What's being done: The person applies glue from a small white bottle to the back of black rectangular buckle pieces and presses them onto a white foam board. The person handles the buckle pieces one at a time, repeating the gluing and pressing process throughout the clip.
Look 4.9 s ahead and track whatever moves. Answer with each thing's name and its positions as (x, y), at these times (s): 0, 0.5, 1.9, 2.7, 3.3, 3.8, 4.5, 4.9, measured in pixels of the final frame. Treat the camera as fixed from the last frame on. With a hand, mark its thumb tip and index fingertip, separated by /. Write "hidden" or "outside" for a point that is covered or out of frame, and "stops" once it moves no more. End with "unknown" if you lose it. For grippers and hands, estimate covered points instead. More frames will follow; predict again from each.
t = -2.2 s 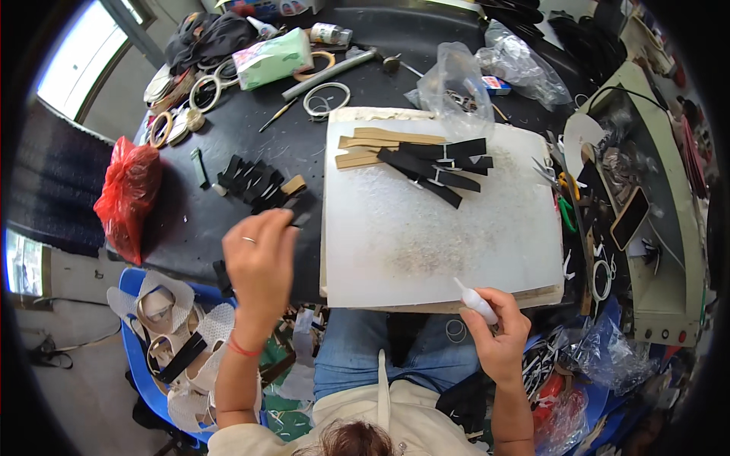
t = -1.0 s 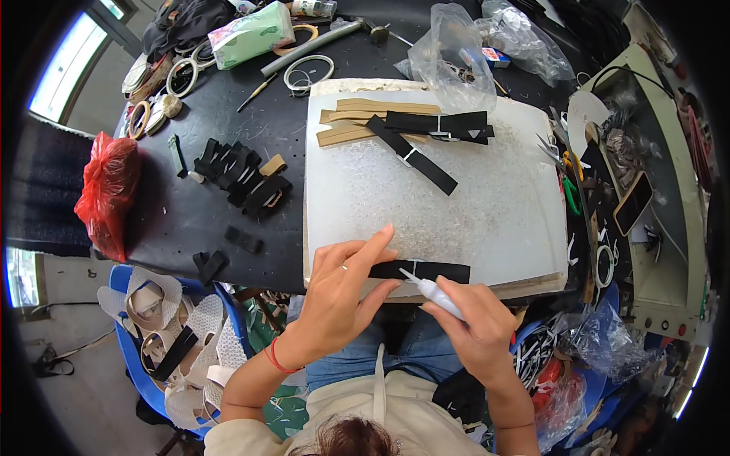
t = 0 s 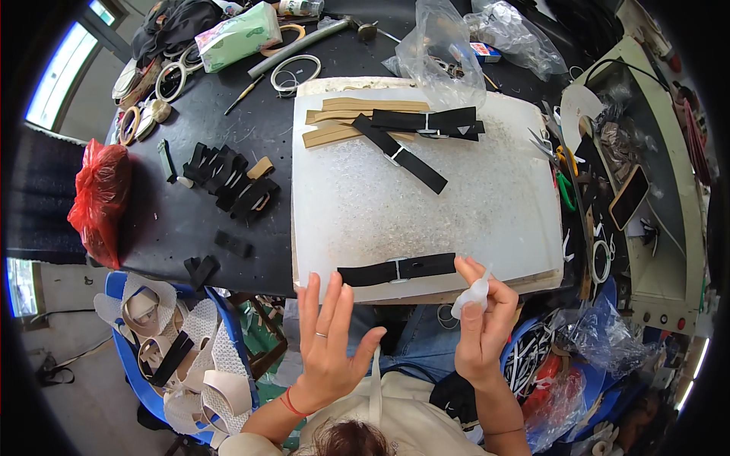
small white glue bottle: (472, 298) (436, 302) (440, 299) (424, 288) (442, 284) (456, 260) (435, 262) (472, 256)
black strap with buckle: (397, 270) (399, 276) (403, 268) (401, 264) (399, 264) (409, 283) (386, 282) (308, 237)
left hand: (377, 328)/(343, 287) (377, 298)/(370, 285) (368, 292)/(390, 268) (398, 311)/(401, 275) (384, 291)/(393, 249) (383, 273)/(400, 268) (383, 296)/(384, 259) (303, 188)/(307, 154)
right hand: (466, 304)/(475, 284) (422, 310)/(435, 282) (427, 305)/(436, 279) (413, 299)/(422, 271) (431, 290)/(442, 266) (435, 271)/(445, 248) (407, 269)/(422, 251) (455, 259)/(457, 246)

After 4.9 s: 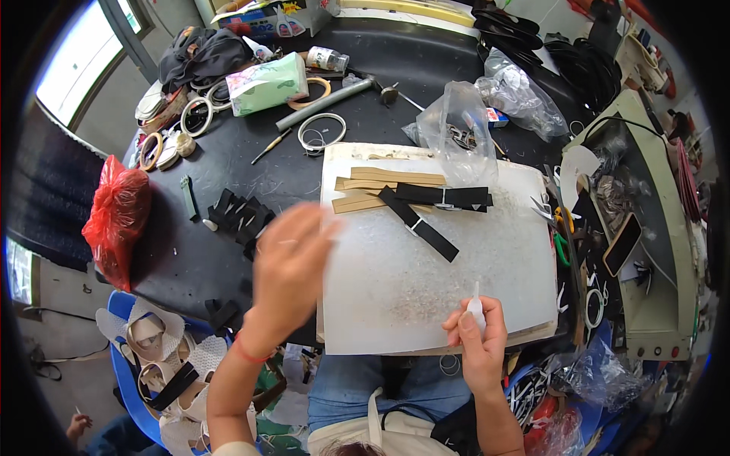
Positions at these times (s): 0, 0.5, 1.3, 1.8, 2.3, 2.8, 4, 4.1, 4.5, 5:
small white glue bottle: (476, 313) (509, 334) (448, 327) (442, 330) (453, 337) (427, 340) (475, 331) (479, 332) (478, 338) (448, 335)
black strap with buckle: (337, 295) (266, 244) stops
black strap with buckle: (417, 225) (409, 302) (410, 312) stops
left hand: (328, 249)/(336, 220) (420, 322)/(429, 305) (409, 330)/(409, 302) (405, 330)/(408, 303) (380, 345)/(375, 319) (373, 339)/(376, 329) (396, 377)/(363, 335) (396, 376)/(361, 335) (399, 379)/(369, 338) (390, 332)/(401, 316)
right hand: (461, 317)/(462, 305) (509, 334)/(504, 318) (437, 333)/(441, 319) (426, 339)/(436, 322) (439, 347)/(454, 323) (423, 349)/(435, 324) (473, 335)/(478, 313) (476, 336)/(482, 316) (466, 346)/(478, 322) (439, 340)/(445, 320)

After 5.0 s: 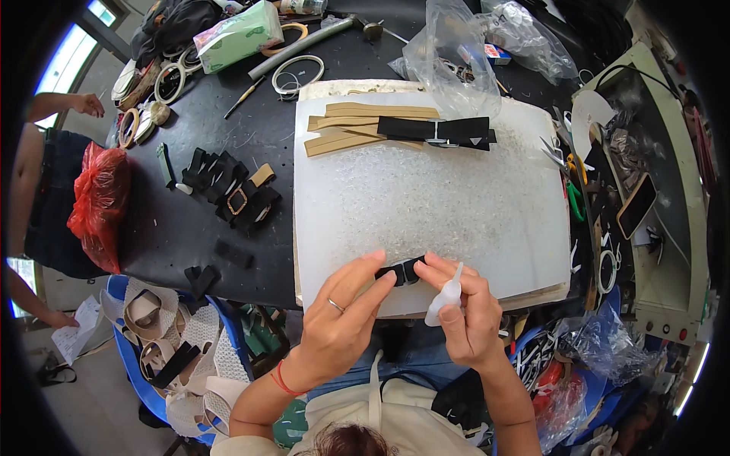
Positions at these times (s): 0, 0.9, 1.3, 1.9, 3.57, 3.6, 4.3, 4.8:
small white glue bottle: (446, 298) (439, 297) (422, 266) (462, 263) (433, 323) (429, 317) (436, 310) (446, 289)
black strap with buckle: (403, 272) (404, 271) (333, 241) (233, 195) stops
black strap with buckle: (435, 130) (435, 130) (435, 130) (435, 130) (409, 280) (408, 279) (405, 291) hidden
left hand: (380, 293)/(390, 274) (404, 328)/(396, 277) (407, 322)/(406, 277) (359, 248)/(356, 224) (389, 291)/(389, 260) (395, 290)/(396, 259) (390, 302)/(388, 264) (413, 314)/(416, 285)
right hand: (435, 304)/(443, 279) (426, 305)/(431, 276) (415, 282)/(424, 263) (449, 271)/(455, 249) (414, 325)/(426, 298) (410, 323)/(422, 296) (421, 322)/(433, 297) (426, 297)/(441, 274)

